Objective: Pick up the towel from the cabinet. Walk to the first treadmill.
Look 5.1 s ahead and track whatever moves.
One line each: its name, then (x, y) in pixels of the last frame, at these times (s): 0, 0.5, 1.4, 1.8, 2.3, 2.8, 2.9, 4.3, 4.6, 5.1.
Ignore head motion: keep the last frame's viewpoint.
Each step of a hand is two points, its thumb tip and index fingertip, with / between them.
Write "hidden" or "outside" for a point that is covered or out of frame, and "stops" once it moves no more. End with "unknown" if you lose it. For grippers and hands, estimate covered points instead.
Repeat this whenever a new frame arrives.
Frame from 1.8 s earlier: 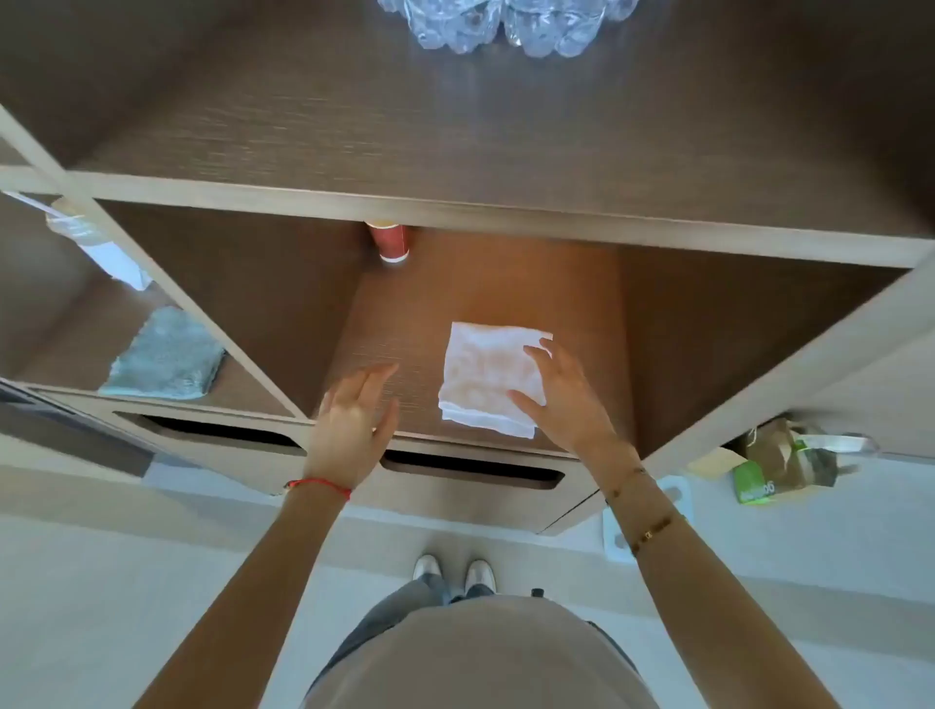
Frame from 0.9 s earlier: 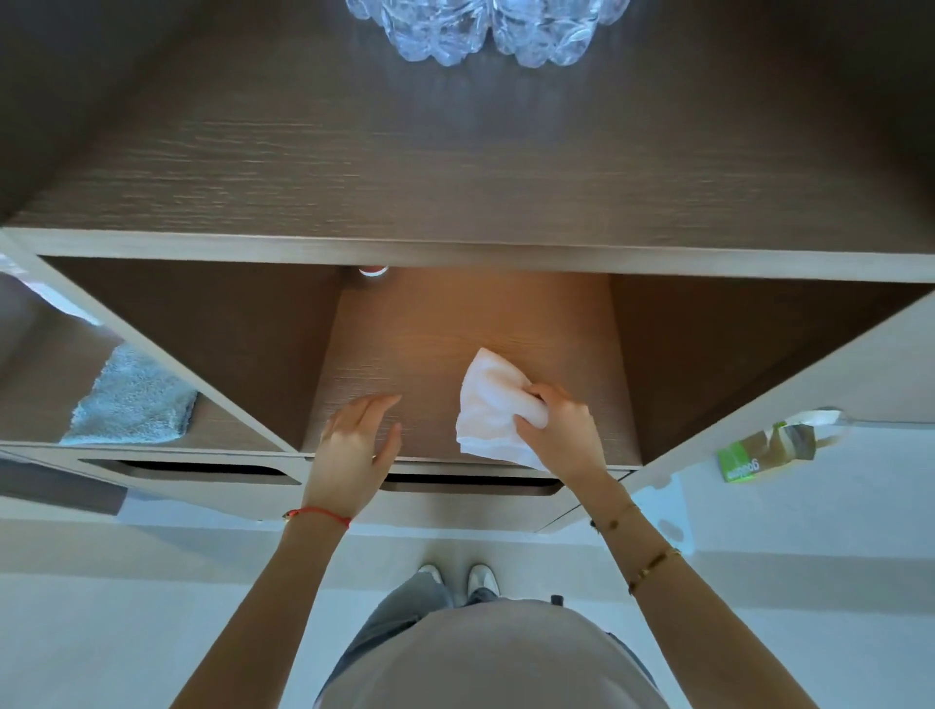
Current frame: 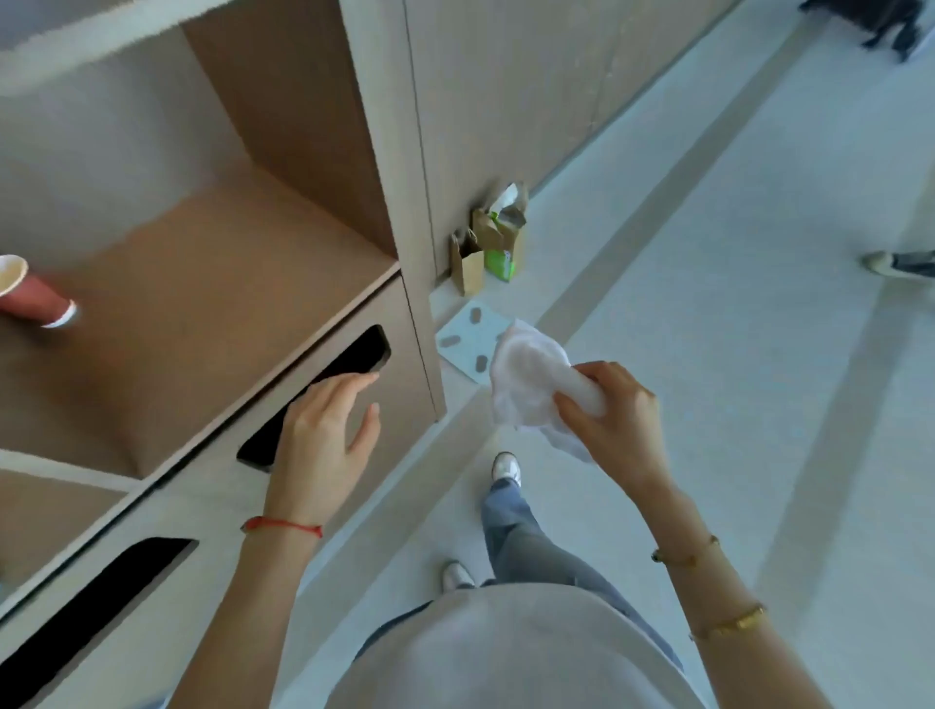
white towel: (538, 386) (834, 485) outside outside outside outside outside outside outside outside
left hand: (370, 409)/(372, 379) (661, 412)/(676, 386) outside outside outside outside outside outside outside outside
right hand: (566, 402)/(569, 384) (859, 512)/(871, 501) outside outside outside outside outside outside outside outside

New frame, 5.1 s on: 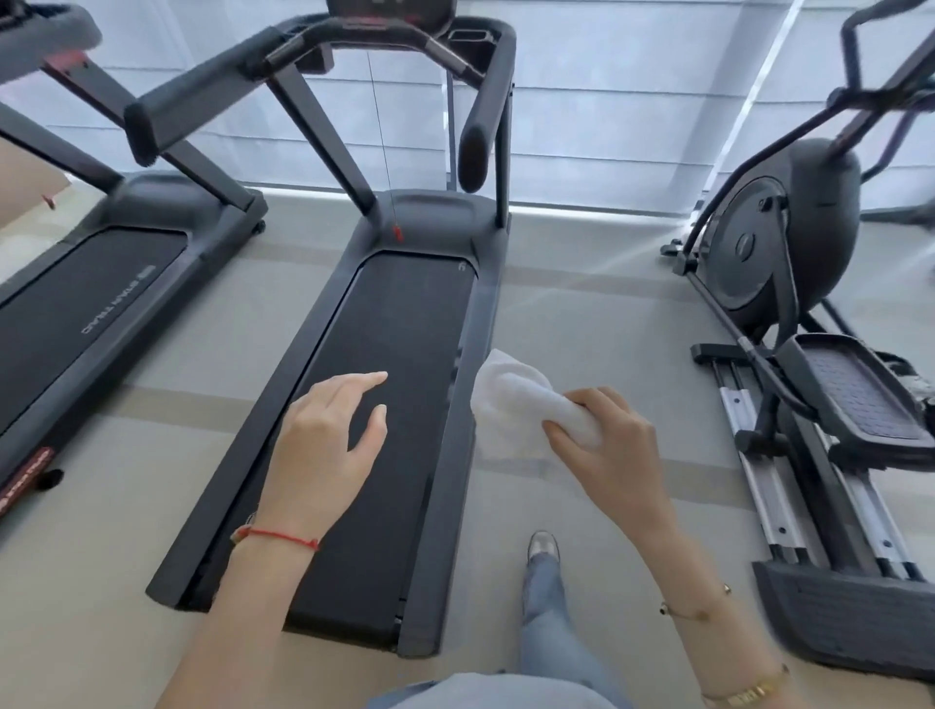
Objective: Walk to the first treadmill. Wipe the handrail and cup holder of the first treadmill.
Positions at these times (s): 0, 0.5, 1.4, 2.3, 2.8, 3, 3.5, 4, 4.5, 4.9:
white towel: (524, 408) (536, 173) (479, 120) (489, 118) (485, 114) stops
left hand: (375, 415)/(382, 379) (457, 192)/(452, 170) (468, 126)/(459, 119) (472, 122)/(464, 123) (472, 120)/(465, 124) (472, 121)/(463, 124) (476, 119)/(456, 123) (471, 125)/(458, 128) (471, 124)/(459, 127) (472, 116)/(470, 118)
right hand: (552, 428)/(559, 414) (557, 176)/(558, 163) (487, 116)/(468, 97) (481, 101)/(475, 110) (474, 103)/(485, 107) (475, 91)/(487, 100) (477, 91)/(482, 103) stops

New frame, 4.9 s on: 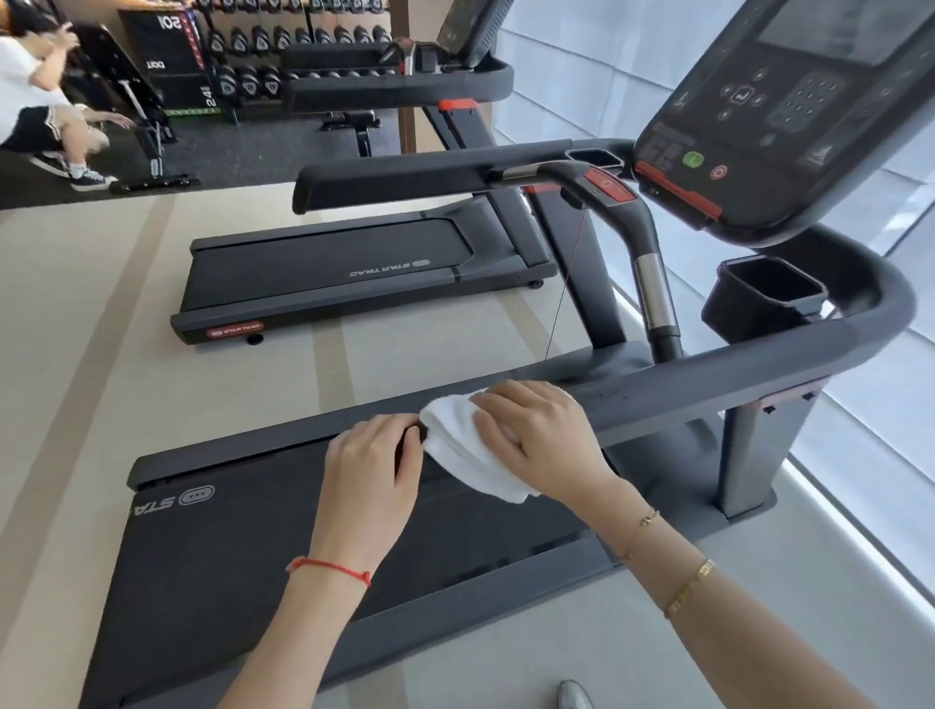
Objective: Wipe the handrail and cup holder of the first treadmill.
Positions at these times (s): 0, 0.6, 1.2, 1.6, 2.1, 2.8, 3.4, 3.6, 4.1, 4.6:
white towel: (484, 440) (652, 396) (695, 386) (671, 390) (663, 393) (723, 374) (772, 359) (783, 357) (757, 366) (646, 400)
left hand: (407, 434)/(423, 429) (584, 382)/(587, 391) (604, 376)/(602, 384) (596, 378)/(593, 393) (588, 383)/(594, 399) (664, 367)/(655, 369) (723, 341)/(707, 363) (728, 342)/(709, 362) (691, 360)/(681, 360) (577, 381)/(570, 391)
right hand: (490, 403)/(489, 422) (655, 355)/(663, 383) (693, 352)/(702, 375) (668, 354)/(679, 381) (663, 365)/(657, 376) (733, 351)/(717, 345) (761, 321)/(781, 347) (791, 340)/(770, 334) (752, 349)/(734, 342) (635, 369)/(629, 376)

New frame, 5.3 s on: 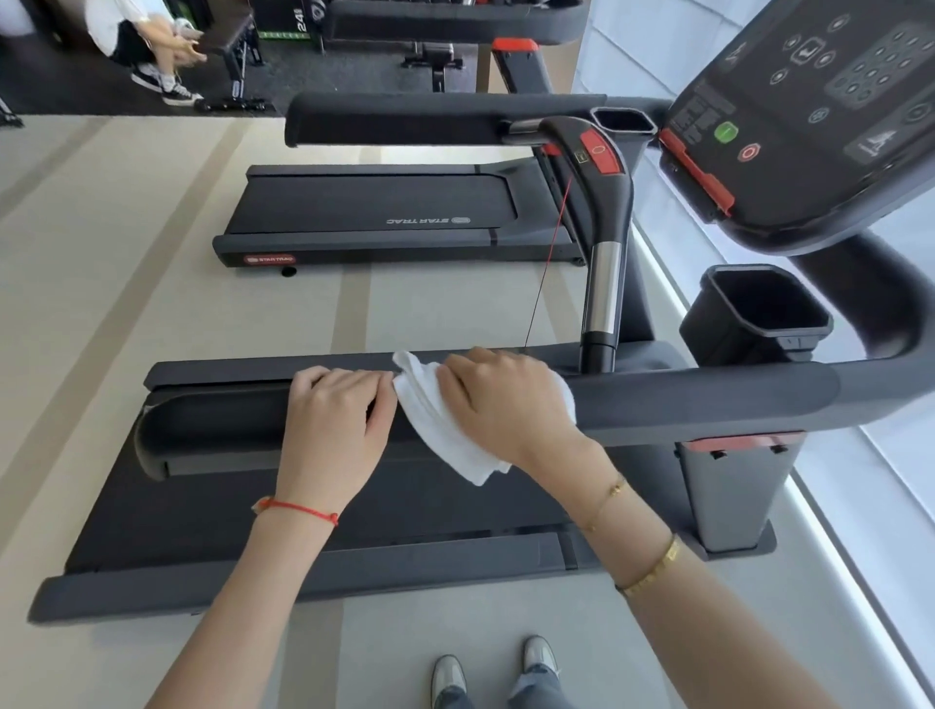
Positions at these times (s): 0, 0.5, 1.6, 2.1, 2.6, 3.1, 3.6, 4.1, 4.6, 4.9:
white towel: (465, 414) (477, 412) (544, 408) (665, 401) (734, 398) (637, 407) (522, 413) (518, 413) (450, 415) (387, 419)
left hand: (376, 376)/(375, 409) (379, 375)/(391, 394) (467, 379)/(473, 392) (594, 366)/(594, 389) (621, 374)/(622, 379) (529, 373)/(529, 389) (403, 380)/(407, 394) (363, 381)/(370, 390) (312, 380)/(317, 398) (253, 387)/(266, 398)
right hand: (454, 370)/(470, 395) (473, 367)/(488, 395) (551, 383)/(545, 373) (682, 368)/(668, 363) (735, 349)/(722, 376) (633, 370)/(627, 374) (526, 373)/(529, 386) (517, 367)/(515, 381) (441, 370)/(464, 388) (390, 380)/(398, 392)

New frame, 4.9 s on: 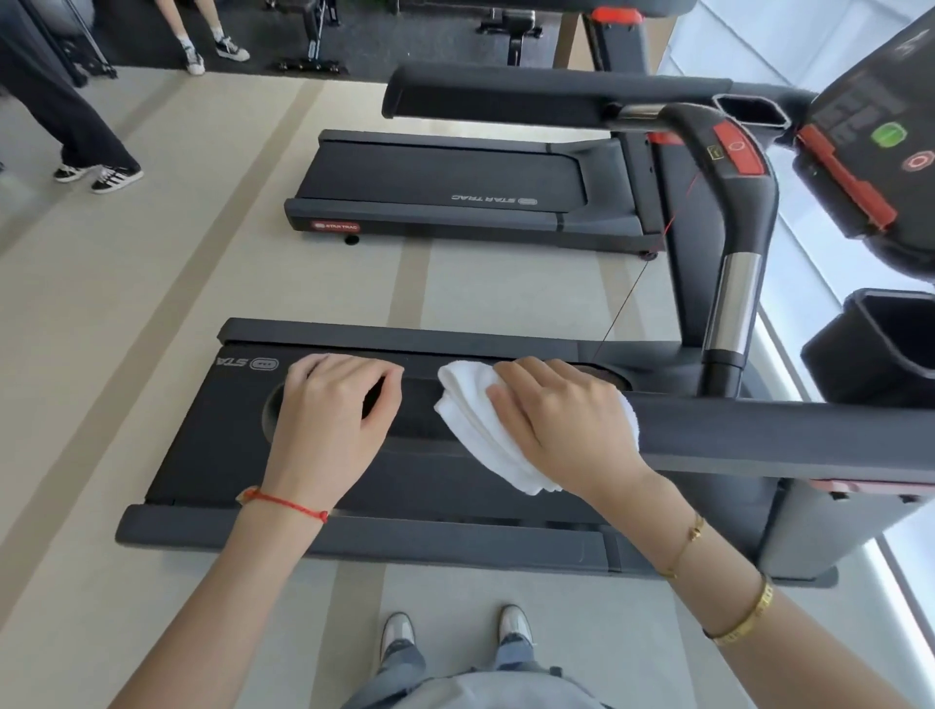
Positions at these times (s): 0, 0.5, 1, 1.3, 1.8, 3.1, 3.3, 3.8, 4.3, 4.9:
white towel: (511, 422) (352, 408) (372, 408) (415, 413) (380, 408) (576, 424) (642, 429) (778, 438) (838, 440) outside
left hand: (386, 375)/(393, 387) (266, 371)/(279, 396) (274, 383)/(303, 375) (273, 380)/(304, 371) (274, 380)/(305, 372) (468, 379)/(474, 387) (528, 387)/(531, 394) (660, 396)/(658, 405) (723, 402)/(722, 407) (841, 351)/(841, 350)
right hand: (518, 383)/(523, 396) (357, 365)/(367, 386) (372, 357)/(392, 393) (420, 376)/(426, 380) (386, 374)/(390, 374) (611, 383)/(595, 391) (676, 388)/(658, 394) (804, 391)/(787, 416) (873, 405)/(852, 404) outside

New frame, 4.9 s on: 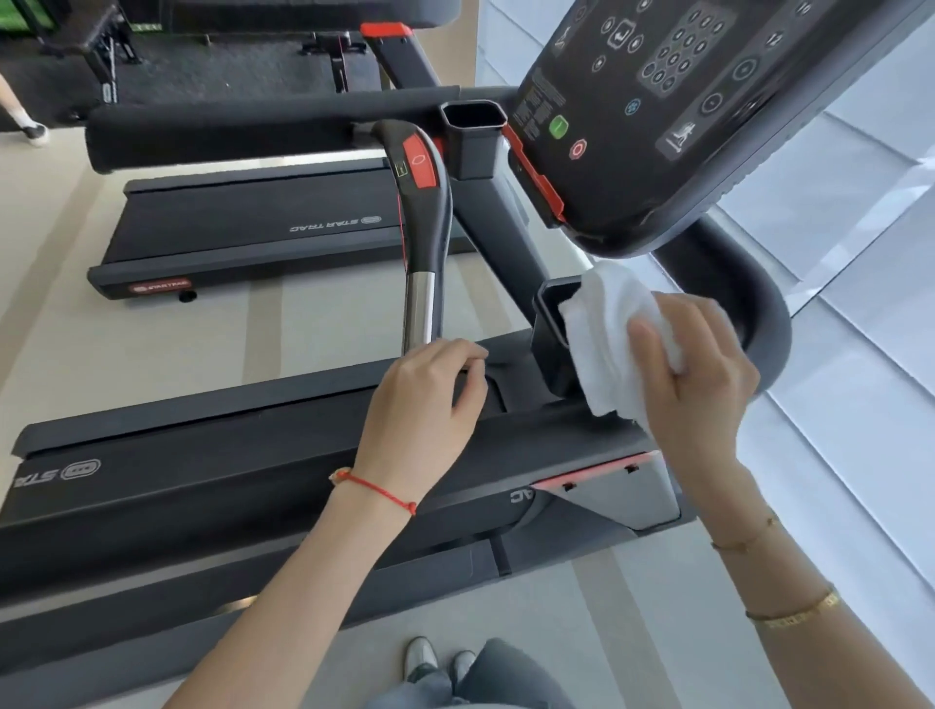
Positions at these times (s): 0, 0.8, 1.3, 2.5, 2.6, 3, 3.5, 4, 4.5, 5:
white towel: (614, 341) (596, 313) (592, 307) (600, 312) (610, 319) (587, 313) (597, 313) (605, 314) (615, 326) (605, 319)
left hand: (473, 363)/(484, 359) (555, 305)/(541, 290) (560, 305)/(542, 302) stops
right hand: (651, 315)/(644, 310) (590, 299)/(555, 265) (567, 289)/(534, 261) (598, 295)/(573, 263) (609, 312)/(593, 264) (580, 293)/(548, 265) (596, 304)/(565, 262) (607, 303)/(596, 264) (611, 318)/(613, 296) (609, 305)/(596, 259)

